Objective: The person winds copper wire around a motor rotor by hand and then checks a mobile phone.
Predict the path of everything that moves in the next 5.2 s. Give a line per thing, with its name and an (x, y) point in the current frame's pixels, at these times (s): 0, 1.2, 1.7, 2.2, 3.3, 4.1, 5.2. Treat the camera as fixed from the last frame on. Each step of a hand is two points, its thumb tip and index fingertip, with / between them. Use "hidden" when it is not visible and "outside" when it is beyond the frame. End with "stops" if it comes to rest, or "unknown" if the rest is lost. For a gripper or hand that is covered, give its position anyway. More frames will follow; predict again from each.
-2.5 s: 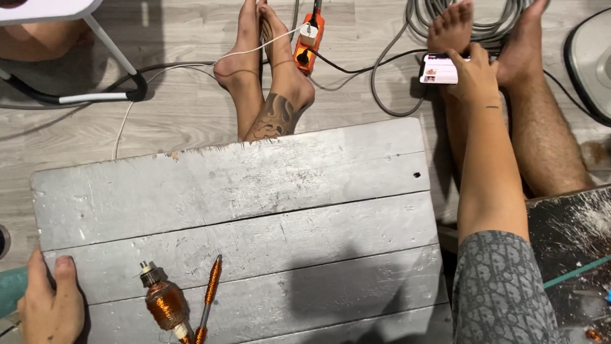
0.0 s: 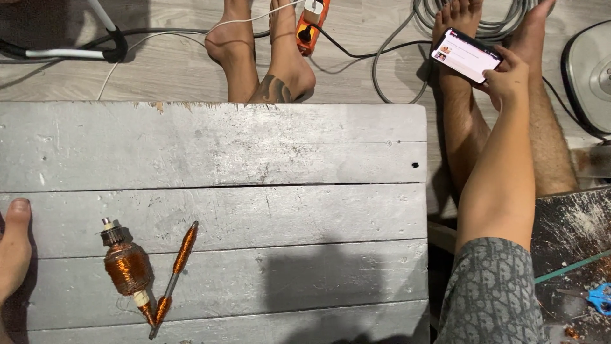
black smartphone with lit screen: (466, 57) (464, 58) (465, 56) (465, 57) (412, 312) stops
thick copper-wound motor rotor: (128, 269) (128, 269) (128, 269) (128, 269) (134, 251) (97, 265) (138, 341)
thin metal rod wound with copper wire: (174, 279) (174, 279) (174, 279) (174, 279) (203, 214) (295, 263) outside
right hand: (483, 76)/(495, 48) (481, 66)/(486, 51) (479, 75)/(490, 44) (495, 52)/(531, 32) (178, 301)/(156, 296) (266, 337)/(245, 329) outside

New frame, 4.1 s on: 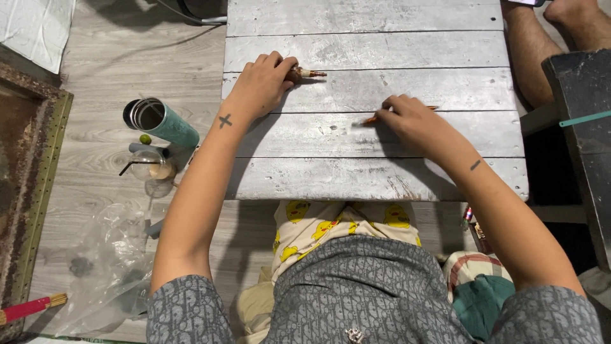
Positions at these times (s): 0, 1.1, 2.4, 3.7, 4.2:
thick copper-wound motor rotor: (286, 73) (337, 64) stops
thin metal rod wound with copper wire: (399, 116) (338, 185) (259, 138) (281, 107) (298, 128)
left hand: (289, 81)/(293, 62) (342, 185)/(338, 165) (275, 134)/(270, 127) (303, 110)/(302, 105) (316, 135)/(308, 131)
right hand: (393, 121)/(380, 112) (335, 185)/(326, 182) (298, 120)/(300, 125) (322, 94)/(322, 102) (333, 87)/(325, 97)

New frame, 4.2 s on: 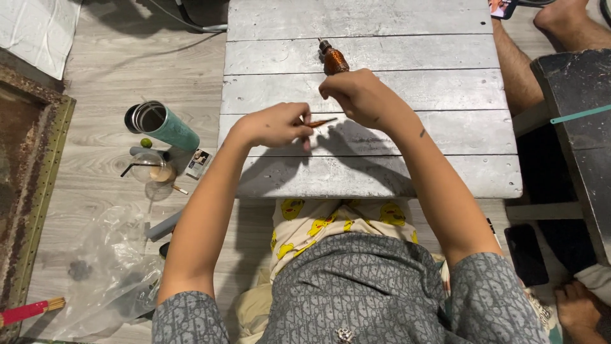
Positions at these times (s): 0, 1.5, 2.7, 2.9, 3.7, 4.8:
thin metal rod wound with copper wire: (298, 128) (290, 110) (307, 108) (300, 96) (288, 66) (323, 129)
left hand: (315, 132)/(307, 129) (315, 108)/(309, 106) (327, 106)/(322, 103) (319, 94)/(322, 94) (300, 56)/(308, 59) (340, 133)/(342, 126)
right hand: (331, 87)/(323, 96) (327, 95)/(319, 99) (332, 102)/(323, 105) (340, 83)/(325, 76) outside (356, 150)/(344, 147)

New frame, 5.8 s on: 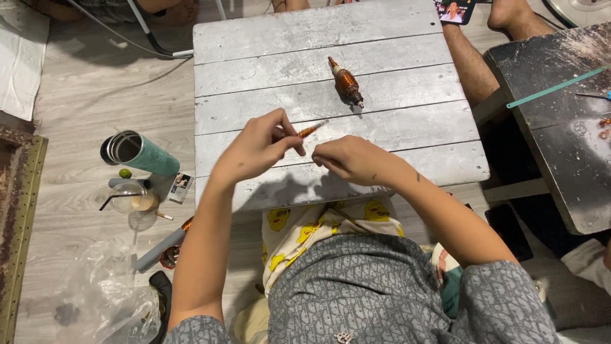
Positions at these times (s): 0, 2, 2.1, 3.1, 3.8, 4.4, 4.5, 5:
black smartphone with lit screen: (454, 11) outside outside (577, 178) (589, 197) stops
thin metal rod wound with copper wire: (289, 140) (295, 127) (297, 121) (297, 179) (288, 187) (308, 175) (303, 166) (314, 197)
left hand: (301, 144)/(298, 143) (306, 123)/(314, 120) (308, 121)/(318, 118) (310, 172)/(314, 160) (303, 180)/(296, 173) (318, 175)/(315, 167) (316, 168)/(314, 158) (324, 202)/(326, 190)
right hand: (321, 159)/(309, 157) outside (448, 24)/outside (556, 190)/(588, 195) (315, 189)/(312, 188) (326, 194)/(321, 191) (326, 188)/(319, 185) (336, 163)/(334, 169)

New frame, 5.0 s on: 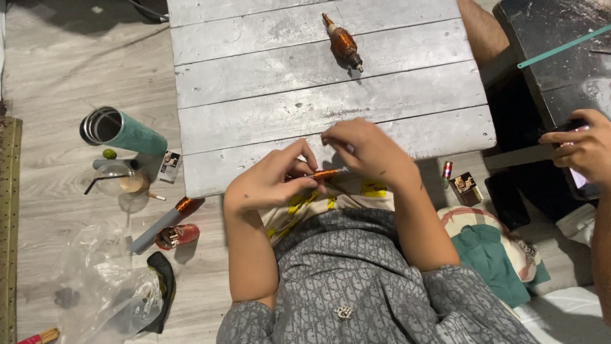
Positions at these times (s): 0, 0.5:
thin metal rod wound with copper wire: (305, 178) (291, 135)
left hand: (317, 183)/(318, 170) (296, 134)/(296, 133)
right hand: (329, 140)/(326, 146) (327, 158)/(325, 164)

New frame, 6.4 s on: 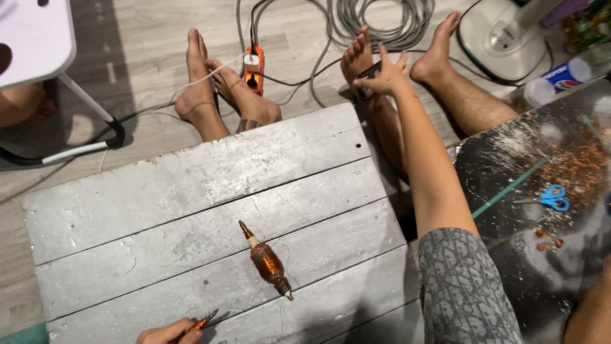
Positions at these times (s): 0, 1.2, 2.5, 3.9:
black smartphone with lit screen: (370, 79) (379, 94) stops
thin metal rod wound with copper wire: (189, 332) outside outside outside
left hand: (200, 329)/(198, 336) outside outside outside
right hand: (354, 84)/(383, 43) outside (241, 328)/(243, 331) outside

